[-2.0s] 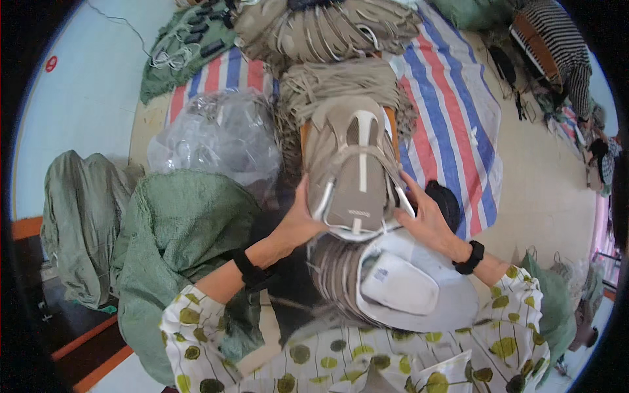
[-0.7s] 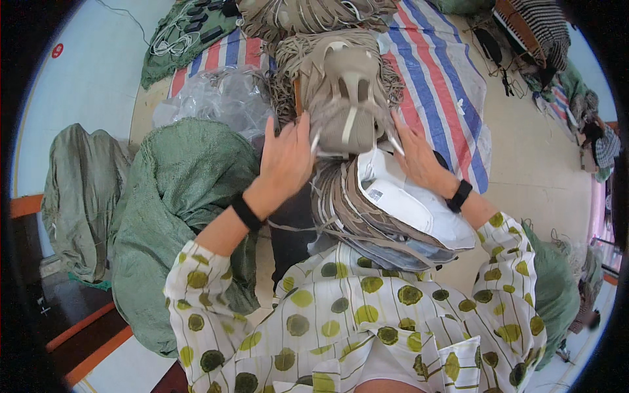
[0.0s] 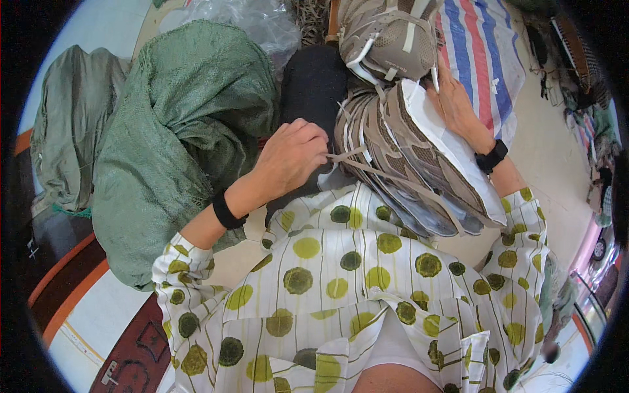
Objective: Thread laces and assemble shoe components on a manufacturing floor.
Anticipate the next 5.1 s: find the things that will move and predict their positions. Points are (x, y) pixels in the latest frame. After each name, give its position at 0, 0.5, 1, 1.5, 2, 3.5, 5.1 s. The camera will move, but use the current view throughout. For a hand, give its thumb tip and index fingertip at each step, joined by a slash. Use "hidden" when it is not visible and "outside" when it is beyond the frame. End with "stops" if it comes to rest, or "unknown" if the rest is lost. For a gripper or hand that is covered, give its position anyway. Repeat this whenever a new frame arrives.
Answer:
taupe sneaker upper: (393, 37) (381, 32) (381, 32) (381, 32) (387, 32) (388, 35) (397, 22)
flat taupe shoelace: (346, 157) (388, 18) (406, 20) (404, 21) (401, 22) (394, 22) (403, 19)
left hand: (323, 159)/(323, 148) outside (175, 63)/(183, 67) (319, 35)/(331, 13) (374, 71)/(402, 54) (380, 35)/(383, 19) (383, 3)/(384, 2)
right hand: (429, 91)/(441, 56) (460, 101)/(398, 42) (570, 105)/(567, 80) (491, 51)/(478, 48) (425, 35)/(425, 33) (413, 26)/(415, 26) (437, 64)/(428, 60)

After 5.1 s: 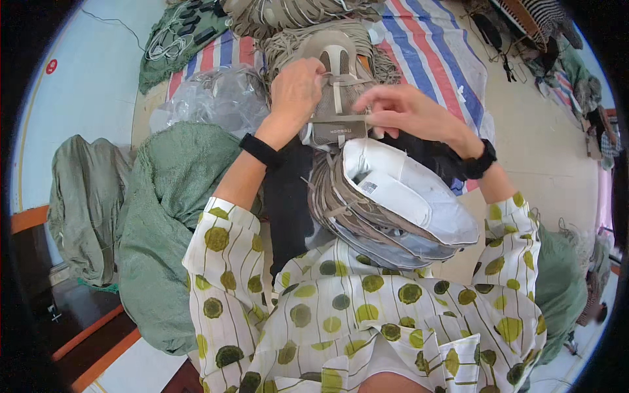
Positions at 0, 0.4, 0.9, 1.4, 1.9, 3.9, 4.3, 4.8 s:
taupe sneaker upper: (334, 88) (330, 92) (330, 92) (330, 92) (329, 94) (339, 74) (334, 78) (340, 83)
flat taupe shoelace: (339, 83) (334, 81) (328, 89) (335, 94) (332, 81) (340, 57) (334, 62) (340, 67)
left hand: (319, 73)/(320, 71) (234, 84)/(241, 78) (133, 117)/(136, 111) (48, 242)/(49, 235) (324, 148)/(318, 149) (305, 113)/(301, 125) (302, 125)/(296, 140) (299, 133)/(287, 125)
right hand: (371, 118)/(364, 117) (416, 127)/(403, 123) (560, 147)/(553, 131) (552, 189)/(553, 181) (381, 137)/(385, 107) (374, 116)/(379, 114) (380, 117)/(392, 111) (523, 22)/(505, 12)

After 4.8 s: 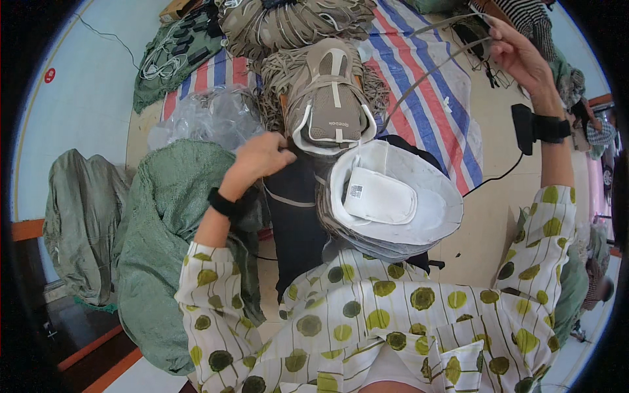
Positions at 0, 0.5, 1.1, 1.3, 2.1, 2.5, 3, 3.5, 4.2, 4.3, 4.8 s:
flat taupe shoelace: (332, 83) (328, 80) (330, 89) (322, 88) (348, 86) (469, 136) (365, 85) (329, 87) (328, 90) (336, 88) (327, 92)
left hand: (295, 149)/(282, 142) (308, 85)/(298, 82) (307, 102)/(300, 96) (291, 88)/(290, 90) (204, 78)/(209, 66) (60, 199)/(56, 187) (55, 260)/(53, 252) (309, 129)/(315, 125) (308, 97)/(313, 95) (323, 100)/(327, 96) (352, 135)/(357, 131)
right hand: (501, 25)/(484, 18) (444, 71)/(438, 74) (368, 125)/(360, 101) (382, 94)/(373, 81) (583, 173)/(583, 164) (585, 213)/(586, 206) (555, 152)/(550, 144) (350, 86)/(348, 82) (363, 83)/(362, 81) (365, 75)/(364, 73) (354, 96)/(350, 89)

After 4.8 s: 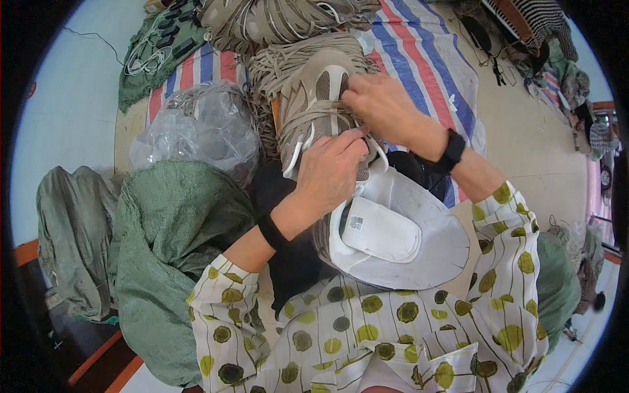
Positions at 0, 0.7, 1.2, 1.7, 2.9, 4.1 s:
taupe sneaker upper: (327, 116) (329, 122) (331, 119) (329, 122) (315, 107) (309, 134)
flat taupe shoelace: (328, 107) (317, 98) (323, 101) (328, 104) (307, 66) (307, 117)
left hand: (355, 159)/(361, 156) (281, 112)/(281, 109) (304, 103)/(305, 97) (301, 129)/(296, 107) (260, 118)/(263, 132) (273, 169)/(267, 153)
right hand: (358, 109)/(354, 101) (334, 93)/(339, 90) (334, 100)/(336, 96) (369, 127)/(367, 103) (383, 94)/(363, 67) (398, 172)/(382, 149)

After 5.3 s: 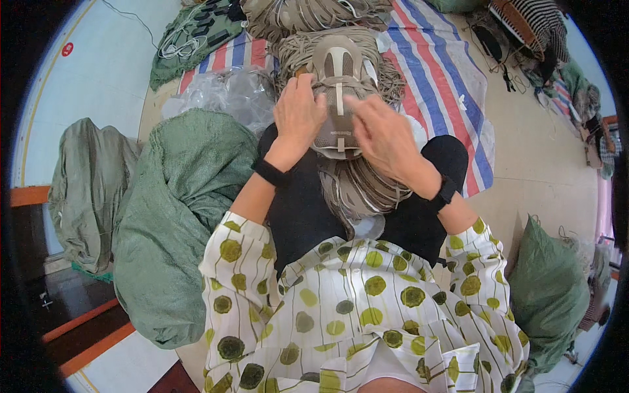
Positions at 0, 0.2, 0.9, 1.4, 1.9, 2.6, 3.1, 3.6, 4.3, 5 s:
flat taupe shoelace: (338, 82) (343, 81) (340, 85) (344, 84) (343, 83) (343, 84) (344, 87) (348, 79) (331, 79) (355, 94)
left hand: (321, 96)/(310, 78) (322, 100)/(320, 81) (309, 94)/(319, 86) (312, 104)/(323, 91) (358, 112)/(365, 115) (345, 106)/(353, 98) (350, 98)/(348, 106) (338, 68)/(348, 73) (278, 42)/(293, 53) (181, 344)/(191, 348)
right hand: (359, 125)/(354, 94) (344, 132)/(335, 101) (334, 103)/(333, 106) (333, 119)/(344, 121) (377, 102)/(375, 82) (368, 95)/(361, 85) (372, 106)/(362, 94) (363, 76)/(364, 72) (328, 151)/(309, 130) (367, 76)/(361, 64)

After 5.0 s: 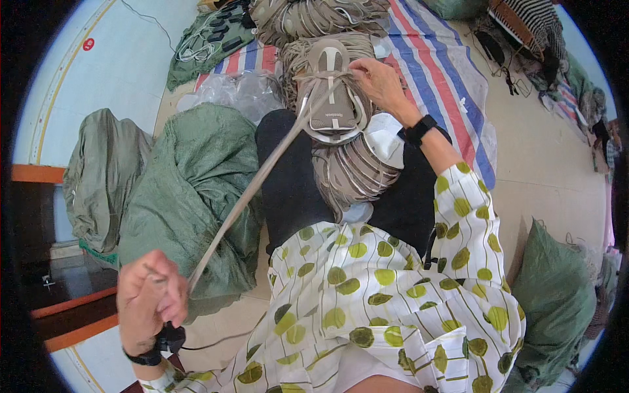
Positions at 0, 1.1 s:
left hand: (158, 273)/(167, 283) (241, 285)/(244, 293)
right hand: (356, 74)/(352, 64) (335, 75)/(333, 69)

